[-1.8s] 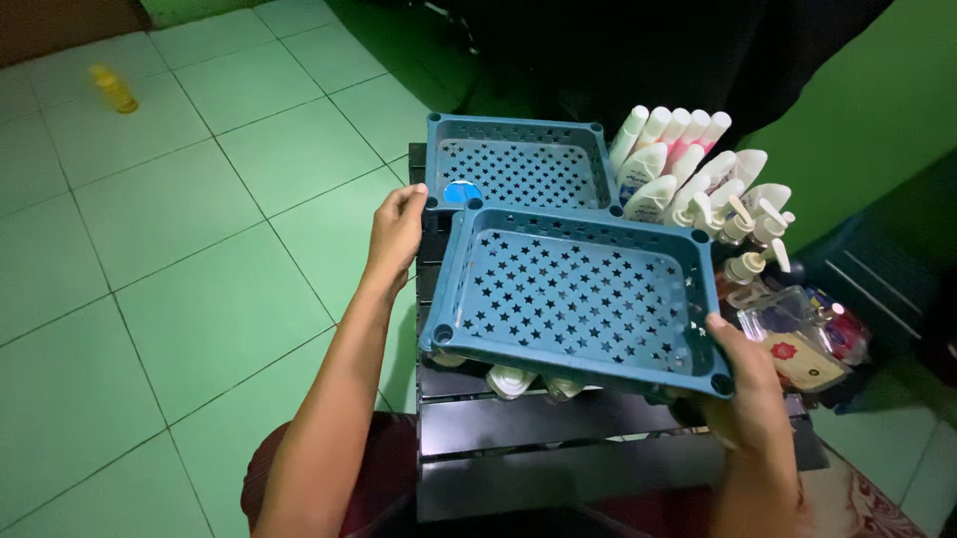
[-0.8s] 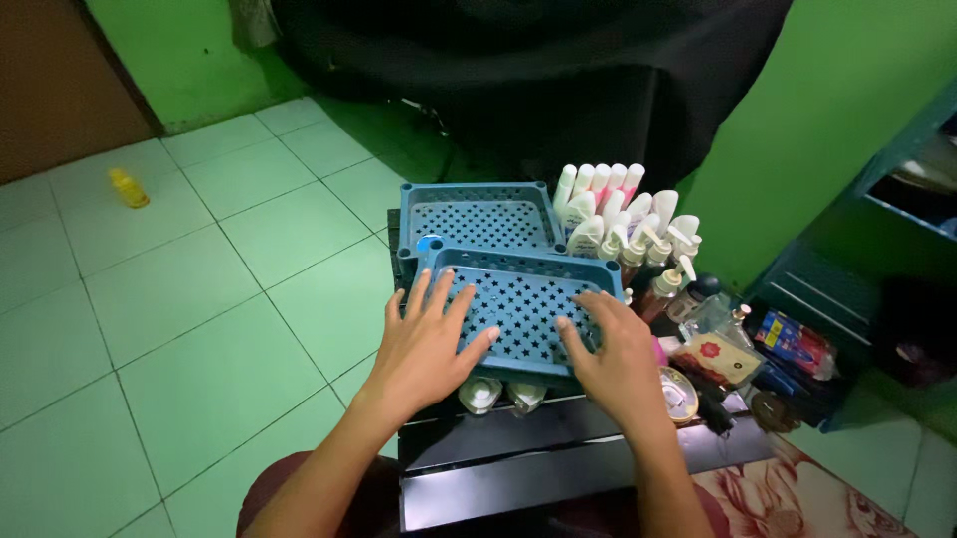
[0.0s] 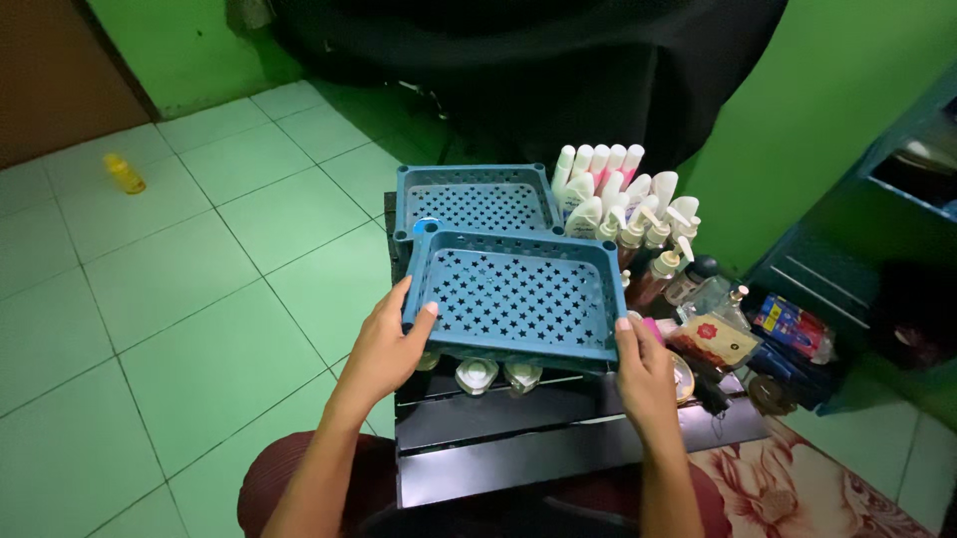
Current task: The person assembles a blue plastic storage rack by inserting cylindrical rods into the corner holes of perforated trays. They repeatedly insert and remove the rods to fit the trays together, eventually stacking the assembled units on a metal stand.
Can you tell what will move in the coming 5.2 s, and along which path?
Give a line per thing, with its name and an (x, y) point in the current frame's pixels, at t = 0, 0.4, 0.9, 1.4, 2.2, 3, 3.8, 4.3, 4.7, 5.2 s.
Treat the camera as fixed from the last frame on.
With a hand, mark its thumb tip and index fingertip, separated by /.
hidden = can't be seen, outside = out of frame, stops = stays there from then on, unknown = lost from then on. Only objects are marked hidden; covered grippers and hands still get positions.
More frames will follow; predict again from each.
blue perforated tray with round sticker: (476, 203) (476, 203) (476, 203) (476, 203) (479, 203) (403, 135) (506, 244) (506, 234) (480, 182) (492, 179)
left hand: (432, 304)/(409, 277) (423, 294)/(410, 266) (423, 299)/(407, 272) (426, 301)/(405, 273) (417, 222)/(413, 247) (331, 175)/(348, 191) (381, 247)/(395, 269) (406, 243)/(376, 198) (536, 290)/(532, 241) (469, 261)/(472, 243)
right hand: (622, 323)/(611, 324) (631, 322)/(614, 304) (615, 327)/(608, 309) (609, 327)/(603, 316) (650, 320)/(629, 305) (671, 318)/(640, 297) (622, 272)/(609, 262) (624, 243)/(602, 248) (577, 199)/(566, 196) (499, 292)/(481, 293)

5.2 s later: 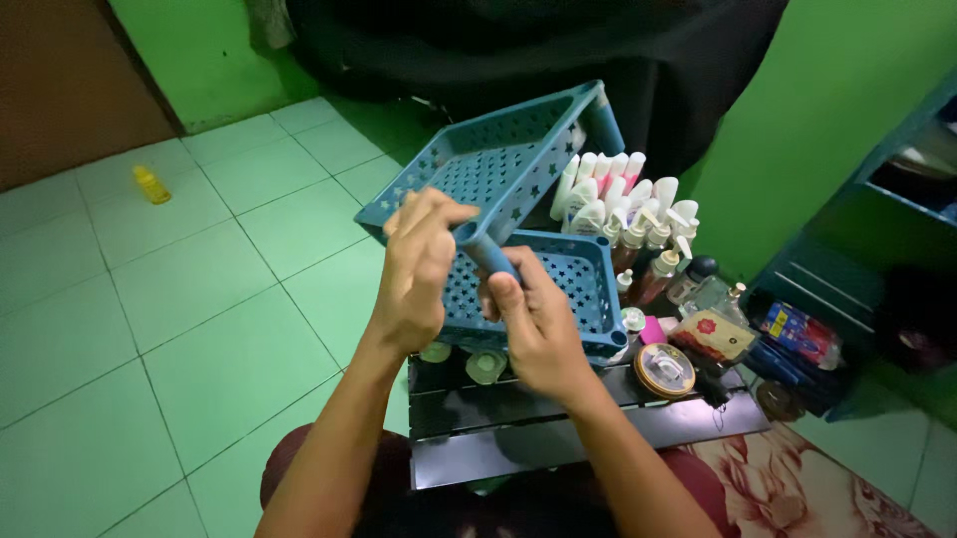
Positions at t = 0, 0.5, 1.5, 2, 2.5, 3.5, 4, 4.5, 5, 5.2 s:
blue perforated tray with round sticker: (490, 167) (499, 182) (509, 179) (477, 182) (487, 184) (495, 222) (440, 217) (450, 213) (439, 208) (436, 208)
left hand: (470, 244)/(473, 228) (499, 252)/(486, 239) (494, 278)/(498, 228) (506, 243)/(497, 258) (480, 249)/(470, 246) (392, 274)/(384, 271) (535, 231)/(546, 191) (555, 222)/(607, 176) (552, 233)/(608, 190) (535, 227)/(597, 191)
right hand: (498, 275)/(482, 278) (505, 280)/(475, 290) (560, 251)/(564, 241) (501, 279)/(499, 271) (486, 283)/(476, 300) (620, 230)/(602, 221) (581, 238)/(571, 221) (586, 244)/(579, 241) (584, 249)/(565, 247) (574, 256)/(556, 257)

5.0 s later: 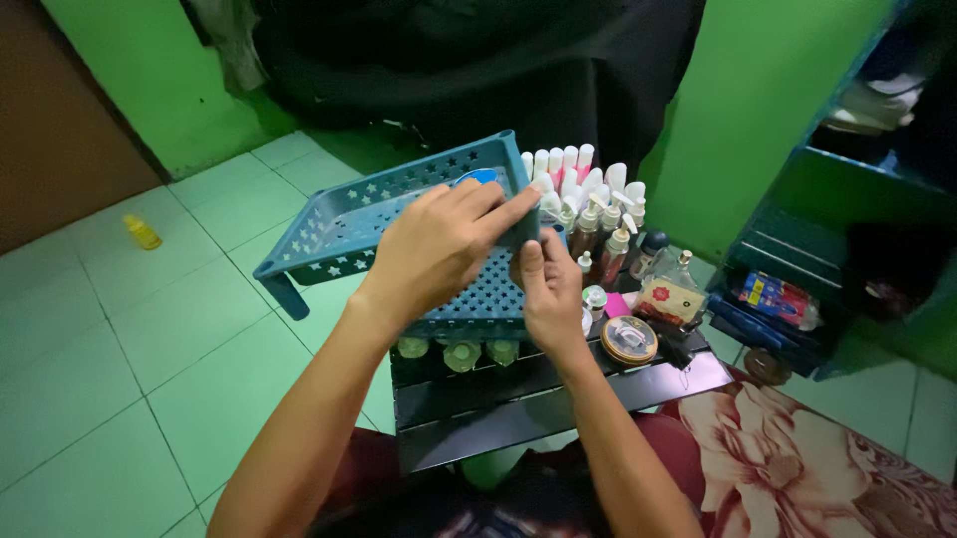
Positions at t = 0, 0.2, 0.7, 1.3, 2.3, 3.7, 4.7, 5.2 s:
blue perforated tray: (481, 296) (481, 296) (481, 296) (481, 296) (481, 296) (481, 296) (474, 248) (440, 241)
blue perforated tray with round sticker: (392, 221) (388, 222) (445, 234) (464, 199) (462, 197) (342, 158) (404, 205) (408, 200)
left hand: (488, 233)/(530, 190) (472, 229)/(519, 191) (478, 301)/(534, 287) (545, 238)/(562, 190) (502, 293)/(543, 265) (279, 205)/(286, 192) (355, 232)/(366, 234) (364, 237)/(374, 242)
right hand: (528, 246)/(513, 247) (518, 253)/(504, 257) (573, 204)/(550, 188) (556, 232)/(567, 209) (555, 244)/(519, 245) (445, 326)/(448, 299) (517, 319)/(501, 296) (489, 308)/(474, 286)

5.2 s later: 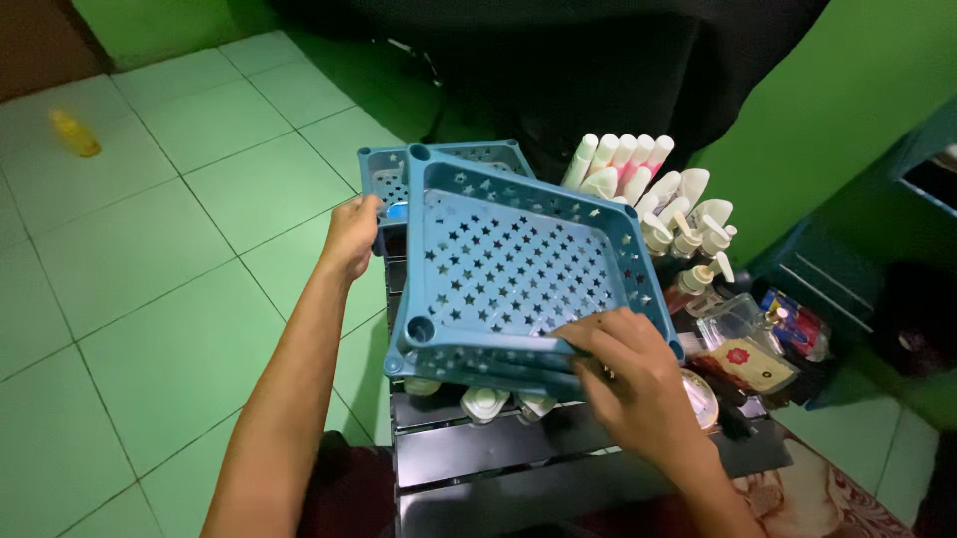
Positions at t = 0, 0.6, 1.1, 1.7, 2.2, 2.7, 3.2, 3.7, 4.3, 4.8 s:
blue perforated tray: (526, 266) (587, 212) (569, 217) (531, 212) (520, 200) (516, 144) (529, 152) (533, 173) (416, 161) (400, 165)
blue perforated tray with round sticker: (441, 161) (442, 189) (421, 191) hidden hidden (510, 205) stops
left hand: (378, 200)/(389, 207) (397, 208)/(407, 213) (399, 204)/(406, 209) (416, 247)/(413, 208) (385, 227)/(398, 203) (412, 241)/(441, 241) (472, 302)/(528, 290) (475, 278)/(502, 259) (304, 227)/(366, 186) (272, 234)/(339, 188)
right hand: (577, 361)/(563, 332) (632, 327)/(622, 299) (611, 330)/(593, 300) (559, 304)/(536, 290) (657, 281)/(697, 233) (572, 289)/(567, 246) (574, 239)/(539, 219) (577, 257)/(532, 246) (547, 296)/(545, 297) (478, 339)/(482, 311)

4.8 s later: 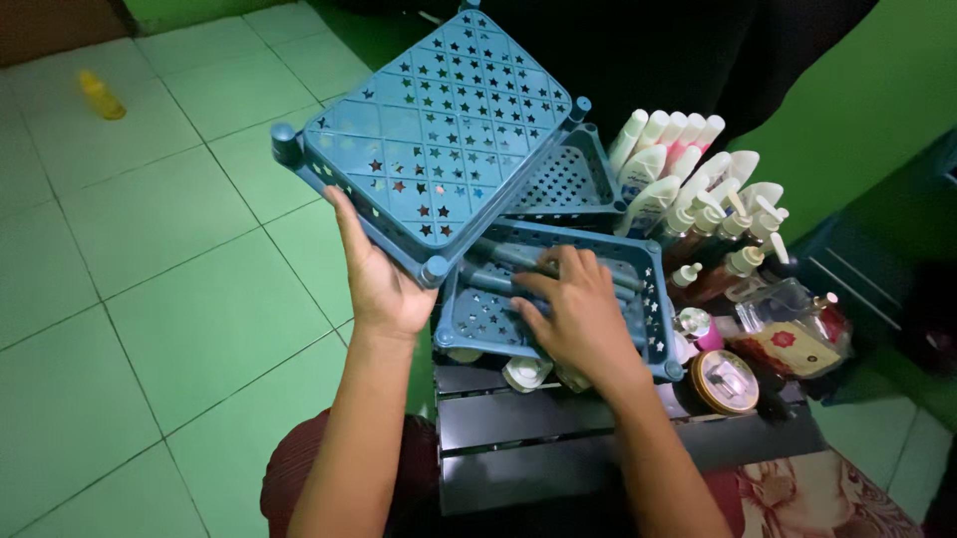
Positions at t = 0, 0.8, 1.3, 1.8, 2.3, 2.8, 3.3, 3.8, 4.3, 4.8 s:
blue perforated tray: (441, 134) (448, 139) (492, 141) (457, 117) (481, 139) (488, 141) (488, 145) (503, 145) (494, 123) (496, 131)
blue plastic rod: (553, 273) (547, 240) (524, 226) (564, 266) (548, 283) (538, 285) (550, 278) (542, 289) (554, 274) (544, 270)
left hand: (327, 194)/(388, 153) (349, 190)/(405, 151) (470, 223)/(474, 181) (431, 196)/(447, 161) (435, 206)/(488, 183) (434, 207)/(492, 191) (457, 213)/(496, 202) (459, 215)/(498, 201) (466, 207)/(498, 194) (447, 197)/(492, 179)
right hand: (515, 308)/(520, 281) (552, 254)/(550, 230) (528, 240)/(516, 198) (569, 291)/(572, 261) (551, 308)/(541, 265) (541, 309)/(536, 268) (544, 304)/(568, 276) (519, 319)/(578, 291) (544, 306)/(591, 280) (521, 299)/(588, 277)

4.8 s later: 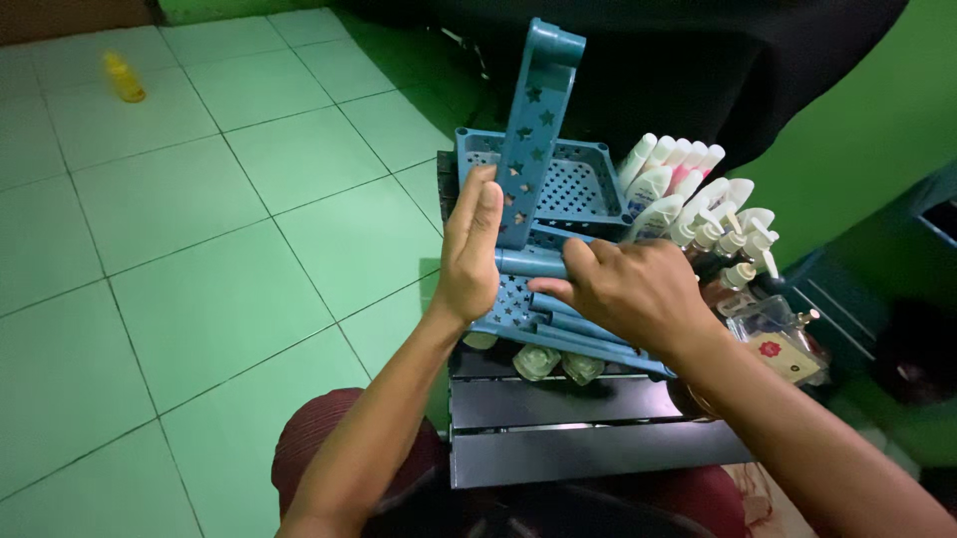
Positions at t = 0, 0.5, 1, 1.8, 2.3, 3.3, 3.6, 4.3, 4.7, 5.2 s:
blue perforated tray: (535, 134) (559, 134) (541, 139) (491, 113) (519, 167) (443, 107) (417, 109) (467, 120) (476, 123) (517, 130)
blue plastic rod: (561, 266) (577, 269) (570, 260) (511, 224) (407, 182) (296, 1) (237, 4) hidden hidden hidden
blue plastic rod: hidden hidden hidden hidden hidden (564, 264) (550, 254) (562, 286) (562, 293) (548, 304)
left hand: (486, 188)/(524, 177) (518, 187)/(539, 175) (504, 179)/(535, 177) (404, 151)/(433, 134) (354, 170)/(424, 145) (467, 213)/(412, 155) (442, 205)/(404, 161) (488, 220)/(440, 161) (501, 224)/(467, 161) (511, 228)/(499, 169)
right hand: (537, 292)/(600, 276) (553, 280)/(594, 270) (542, 281)/(604, 267) (689, 176)/(655, 174) (633, 206)/(598, 220) (525, 275)/(539, 258) (547, 266)/(557, 251) (571, 307)/(577, 278) (568, 317)/(571, 282) (564, 327)/(562, 293)

